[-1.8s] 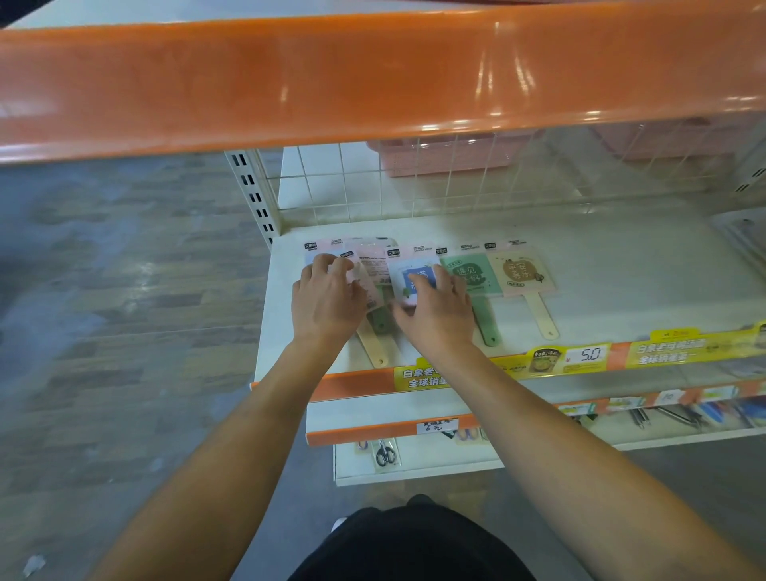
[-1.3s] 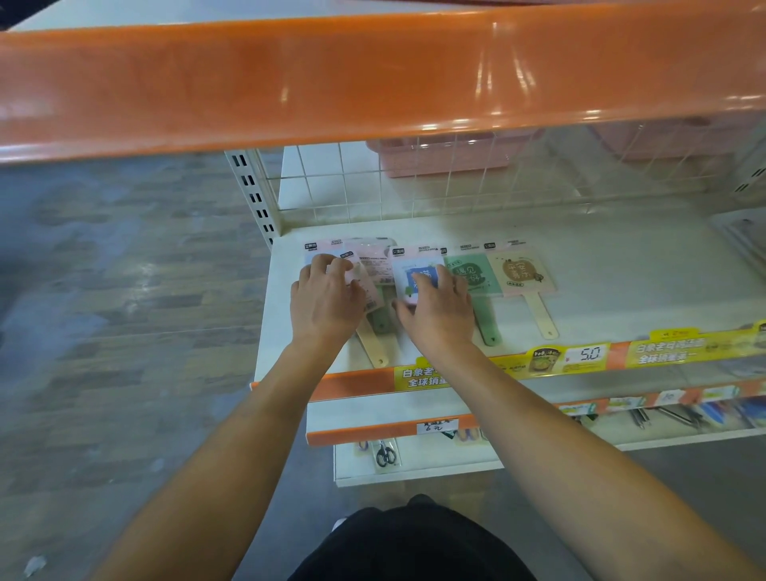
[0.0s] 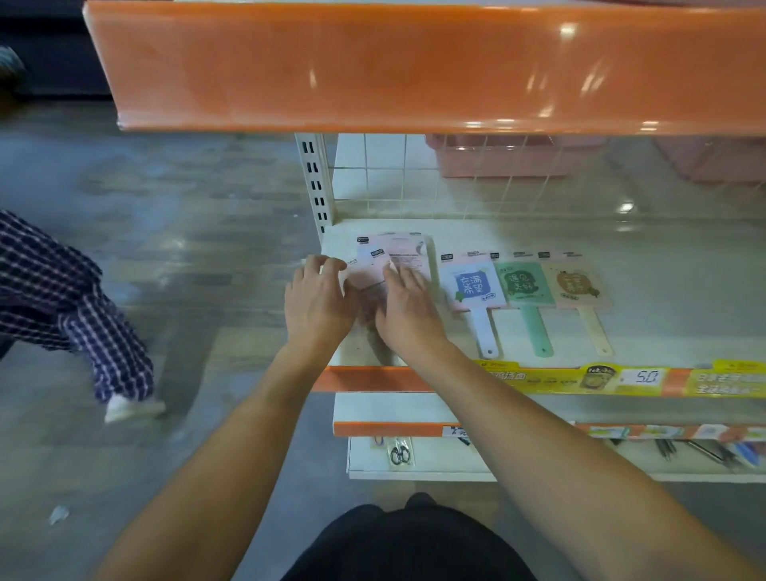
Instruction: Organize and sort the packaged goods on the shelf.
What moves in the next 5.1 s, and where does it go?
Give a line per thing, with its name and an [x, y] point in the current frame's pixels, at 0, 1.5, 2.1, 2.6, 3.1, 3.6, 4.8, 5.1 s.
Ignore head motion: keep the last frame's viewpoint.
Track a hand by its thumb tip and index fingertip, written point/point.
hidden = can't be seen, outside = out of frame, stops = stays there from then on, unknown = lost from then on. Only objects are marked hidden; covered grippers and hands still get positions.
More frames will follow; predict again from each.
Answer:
cream packaged hand mirror: [367, 283] [341, 301] [341, 301] [348, 303] [346, 304] [380, 279] [493, 262] [487, 270]
left hand: [344, 285]/[340, 269] [407, 275]/[402, 260] [416, 279]/[410, 263] [315, 306]/[308, 291] [296, 312]/[290, 295] [331, 294]/[326, 276] [460, 278]/[452, 257] [454, 280]/[447, 259]
right hand: [382, 301]/[389, 264] [450, 301]/[457, 282] [456, 286]/[465, 266] [349, 318]/[362, 282] [336, 329]/[353, 290] [370, 303]/[392, 264] [490, 272]/[502, 261] [478, 285]/[501, 267]

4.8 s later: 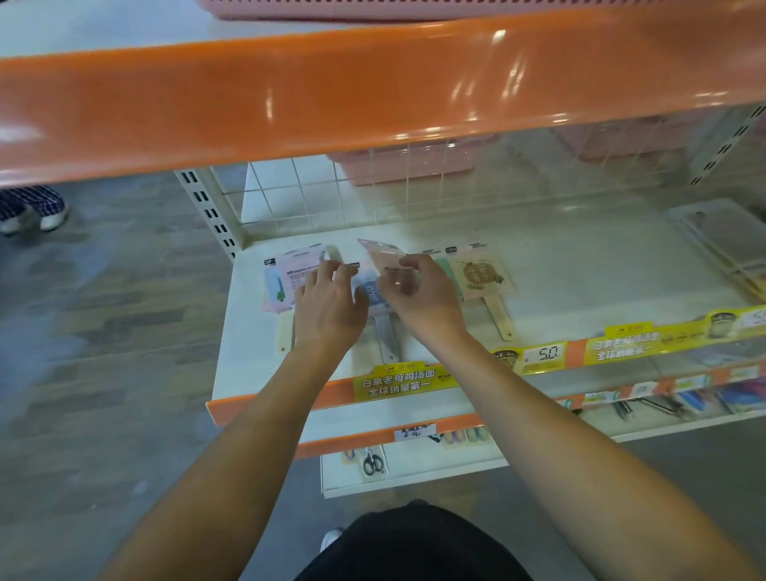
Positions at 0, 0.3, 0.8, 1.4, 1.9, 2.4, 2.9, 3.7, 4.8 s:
cream packaged hand mirror: [389, 266] [387, 274] [401, 284] [398, 282] [454, 273] [469, 272] [477, 273] [473, 268] [487, 279]
left hand: [359, 286]/[351, 267] [354, 289]/[347, 269] [387, 283]/[376, 261] [365, 280]/[371, 263] [392, 296]/[390, 276] [394, 284]/[389, 267] [405, 284]/[400, 268] [387, 289]/[382, 273] [300, 313]/[295, 298]
right hand: [381, 277]/[397, 264] [375, 290]/[399, 269] [428, 272]/[414, 281] [374, 309]/[406, 270] [432, 295]/[463, 262] [450, 286]/[478, 260] [459, 284]/[489, 258] [445, 280]/[475, 247] [365, 329]/[366, 296]

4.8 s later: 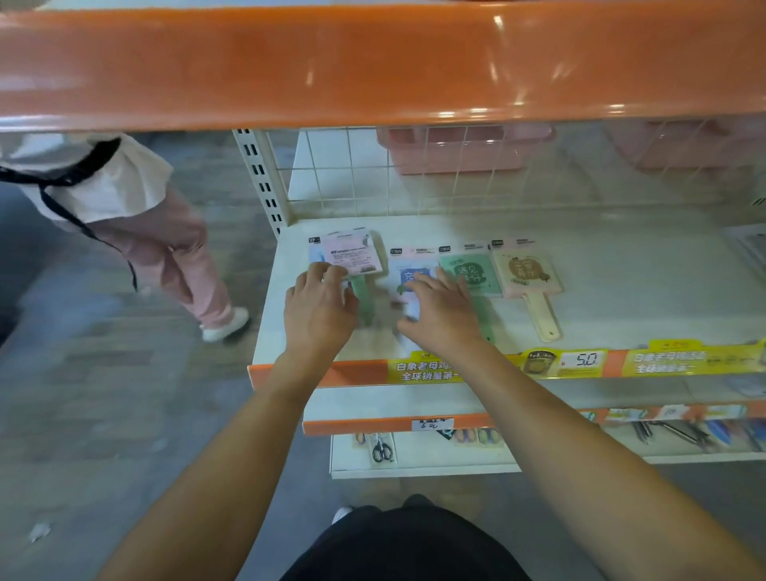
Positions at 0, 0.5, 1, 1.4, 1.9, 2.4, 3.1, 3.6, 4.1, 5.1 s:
green packaged hand mirror: [352, 258] [352, 258] [346, 257] [342, 263] [378, 254] [412, 263] [407, 260] [410, 264] [461, 273] [466, 276]
left hand: [344, 292]/[339, 277] [301, 298]/[296, 280] [293, 291]/[288, 272] [294, 287]/[289, 269] [334, 280]/[329, 261] [388, 275]/[385, 260] [375, 256]/[383, 240] [374, 271]/[386, 246] [394, 278]/[388, 254] [403, 280]/[396, 256]
right hand: [403, 315]/[406, 283] [341, 287]/[362, 251] [314, 280]/[349, 250] [316, 279]/[344, 260] [357, 270]/[383, 255] [394, 276]/[416, 258] [387, 298]/[419, 260] [393, 292]/[426, 261] [444, 287]/[477, 275] [449, 288]/[472, 266]

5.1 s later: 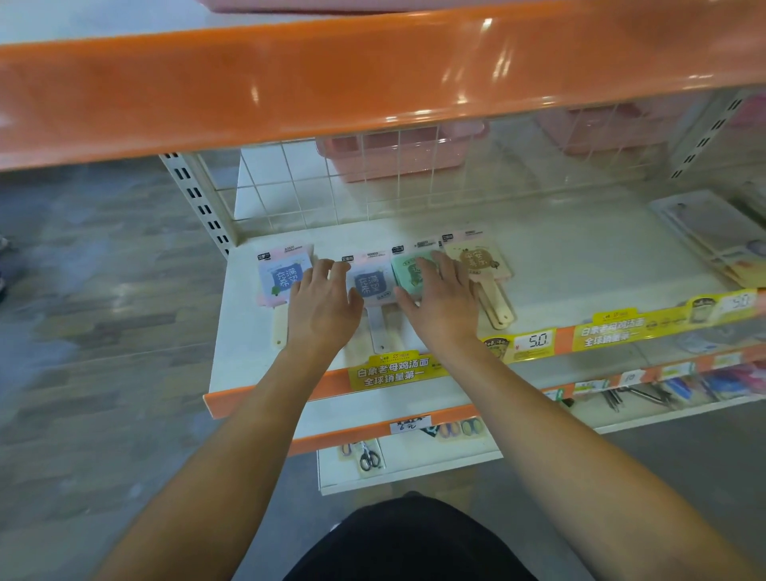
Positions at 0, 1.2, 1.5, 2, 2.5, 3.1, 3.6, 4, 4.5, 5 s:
blue packaged hand mirror: [286, 280] [290, 279] [304, 277] [356, 274] [360, 281] [351, 282] [357, 274] [359, 273] [365, 280] [369, 285]
left hand: [353, 287]/[344, 264] [225, 325]/[217, 307] [254, 309]/[245, 287] [315, 278]/[318, 273] [334, 273]/[328, 262] [325, 242]/[349, 265] [332, 272]/[322, 256] [320, 269]/[325, 249] [308, 292]/[303, 272] [302, 293]/[297, 276]
right hand: [400, 288]/[421, 264] [257, 301]/[294, 274] [277, 304]/[311, 266] [334, 308]/[366, 269] [372, 290]/[372, 277] [336, 294]/[350, 272] [337, 309]/[362, 260] [336, 310]/[366, 265] [338, 299]/[372, 267] [345, 303]/[378, 281]

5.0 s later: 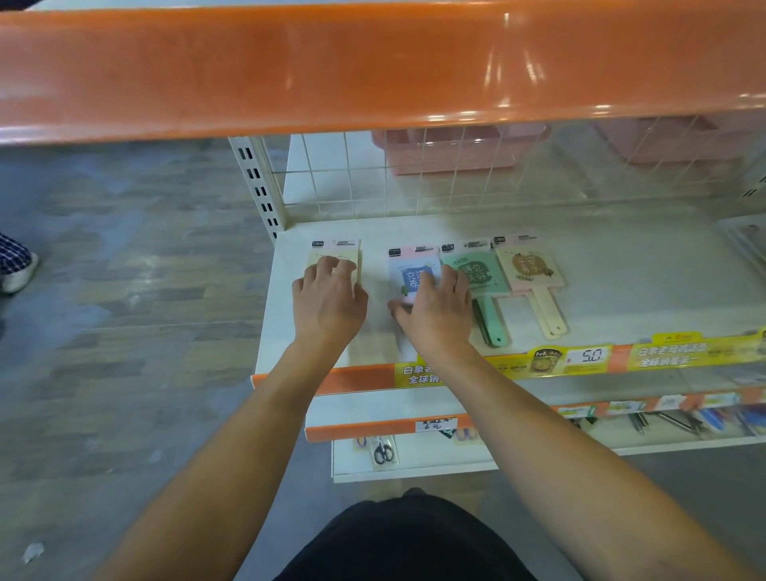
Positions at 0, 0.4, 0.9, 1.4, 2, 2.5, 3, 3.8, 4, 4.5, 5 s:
cream packaged hand mirror: [334, 259] [334, 259] [322, 271] [322, 270] [366, 259] [420, 269] [422, 270] [422, 270] [426, 269] [421, 273] [417, 280]
left hand: [354, 284]/[349, 266] [316, 291]/[308, 273] [270, 300]/[264, 286] [266, 292]/[259, 279] [328, 276]/[322, 255] [386, 276]/[383, 262] [385, 269]/[384, 256] [377, 276]/[385, 258] [379, 279]/[390, 255] [370, 281]/[378, 257] [363, 280]/[368, 261]
right hand: [394, 298]/[427, 279] [356, 279]/[381, 245] [312, 295]/[335, 271] [304, 287]/[336, 271] [346, 283]/[380, 249] [422, 276]/[428, 263] [403, 297]/[429, 256] [399, 300]/[433, 254] [402, 295]/[437, 258] [402, 295]/[436, 263] [396, 301]/[429, 273]

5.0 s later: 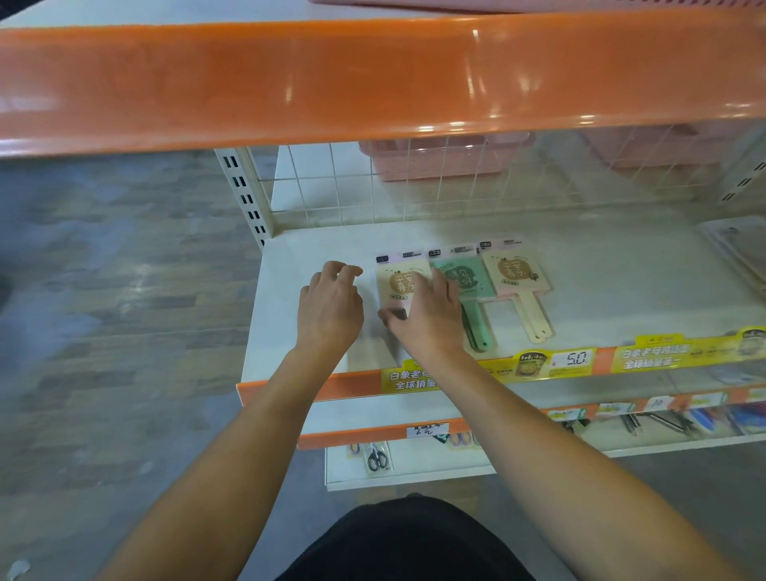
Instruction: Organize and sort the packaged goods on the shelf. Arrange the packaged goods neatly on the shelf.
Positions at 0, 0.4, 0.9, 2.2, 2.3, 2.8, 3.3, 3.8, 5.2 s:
left hand: [349, 287]/[354, 268] [350, 287]/[356, 268] [354, 290]/[356, 270] [379, 297]/[374, 274] [386, 299]/[380, 275] [430, 313]/[427, 289] [637, 353]/[623, 319] outside outside
right hand: [382, 307]/[415, 279] [384, 307]/[415, 277] [383, 307]/[415, 279] [410, 306]/[425, 280] [411, 305]/[430, 281] [457, 318]/[476, 299] [663, 362]/[688, 331] outside outside

